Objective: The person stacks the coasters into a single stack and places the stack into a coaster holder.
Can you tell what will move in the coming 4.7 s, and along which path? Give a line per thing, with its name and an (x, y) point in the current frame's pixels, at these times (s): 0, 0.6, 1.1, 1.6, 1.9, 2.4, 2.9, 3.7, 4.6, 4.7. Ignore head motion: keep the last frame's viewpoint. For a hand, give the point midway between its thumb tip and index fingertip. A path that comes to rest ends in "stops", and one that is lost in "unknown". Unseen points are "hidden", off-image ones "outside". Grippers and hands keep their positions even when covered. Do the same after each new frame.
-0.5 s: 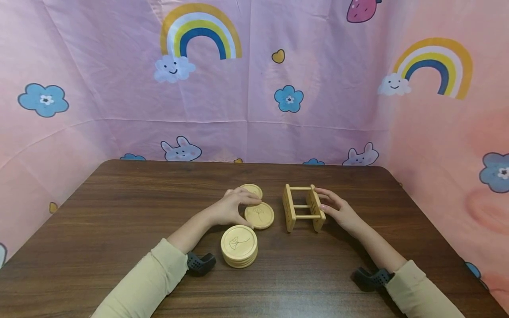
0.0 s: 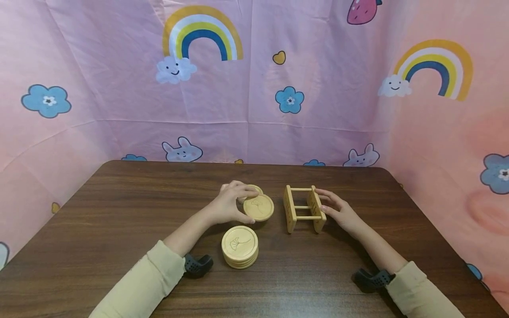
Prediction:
round wooden coaster: (258, 208) (258, 204) (255, 210) (251, 221) (247, 227) (242, 234) (239, 238) stops
left hand: (249, 207) (249, 205) (245, 210) (241, 222) (238, 228) (233, 235) (230, 240) (230, 242) (226, 214) (225, 211)

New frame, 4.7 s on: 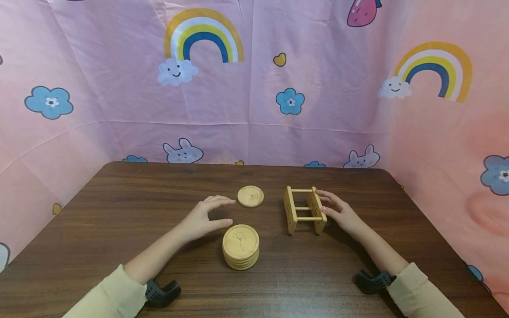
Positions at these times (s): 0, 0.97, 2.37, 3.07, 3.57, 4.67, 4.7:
left hand: (226, 211) (234, 197) (245, 196) (244, 196) (243, 196) (240, 192) (240, 192)

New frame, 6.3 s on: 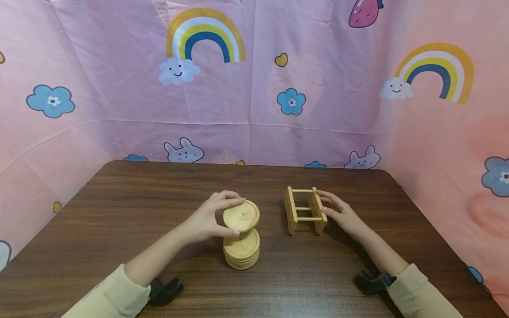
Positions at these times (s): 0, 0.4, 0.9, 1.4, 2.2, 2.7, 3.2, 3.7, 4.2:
round wooden coaster: (241, 216) (240, 225) (239, 235) (241, 238) stops
left hand: (235, 217) (234, 226) (233, 235) (234, 239) (235, 240) (233, 235) (230, 228) (229, 228) (230, 233)

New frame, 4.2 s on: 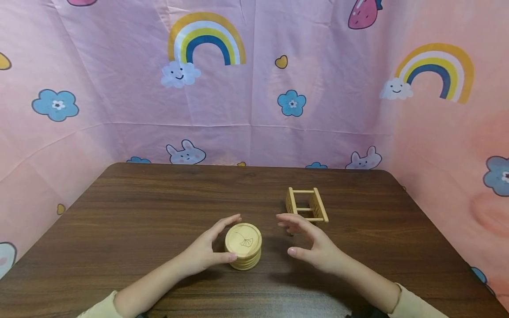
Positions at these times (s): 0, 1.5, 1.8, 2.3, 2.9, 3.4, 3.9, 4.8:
stack of round wooden coasters: (243, 246) (243, 246) (242, 247) (243, 246) (243, 246) (244, 246) (243, 241) (252, 232)
left hand: (232, 234) (235, 234) (237, 237) (238, 238) (239, 238) (237, 236) (234, 231) (241, 220)
right hand: (274, 232) (245, 251) (244, 252) (242, 251) (243, 251) (244, 250) (246, 239) (253, 226)

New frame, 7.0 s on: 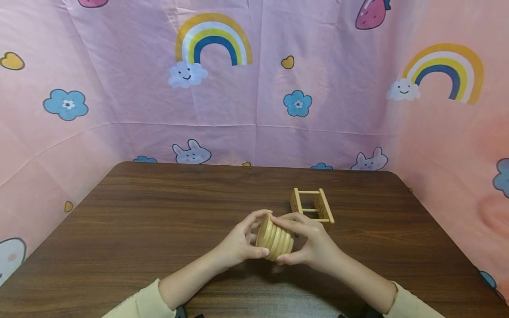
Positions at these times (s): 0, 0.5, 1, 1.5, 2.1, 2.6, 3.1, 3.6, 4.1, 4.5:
stack of round wooden coasters: (274, 238) (277, 236) (284, 230) (286, 229) (296, 218) (303, 213) (308, 208) (313, 202) (314, 195) (315, 194)
left hand: (264, 232) (268, 232) (274, 225) (276, 223) (286, 213) (293, 206) (299, 203) (303, 196) (305, 187) (307, 188)
right hand: (265, 238) (267, 238) (273, 230) (274, 230) (284, 221) (290, 216) (294, 210) (299, 203) (303, 196) (305, 196)

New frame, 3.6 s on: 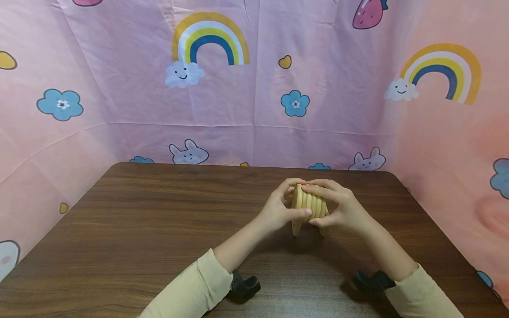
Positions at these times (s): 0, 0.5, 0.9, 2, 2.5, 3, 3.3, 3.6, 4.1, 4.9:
left hand: (301, 196) (303, 187) (305, 189) (308, 191) (308, 195) (308, 196) (307, 196) (306, 196) (302, 193) (282, 194)
right hand: (296, 204) (300, 197) (303, 197) (306, 199) (305, 202) (305, 204) (304, 205) (305, 205) (309, 201) (320, 198)

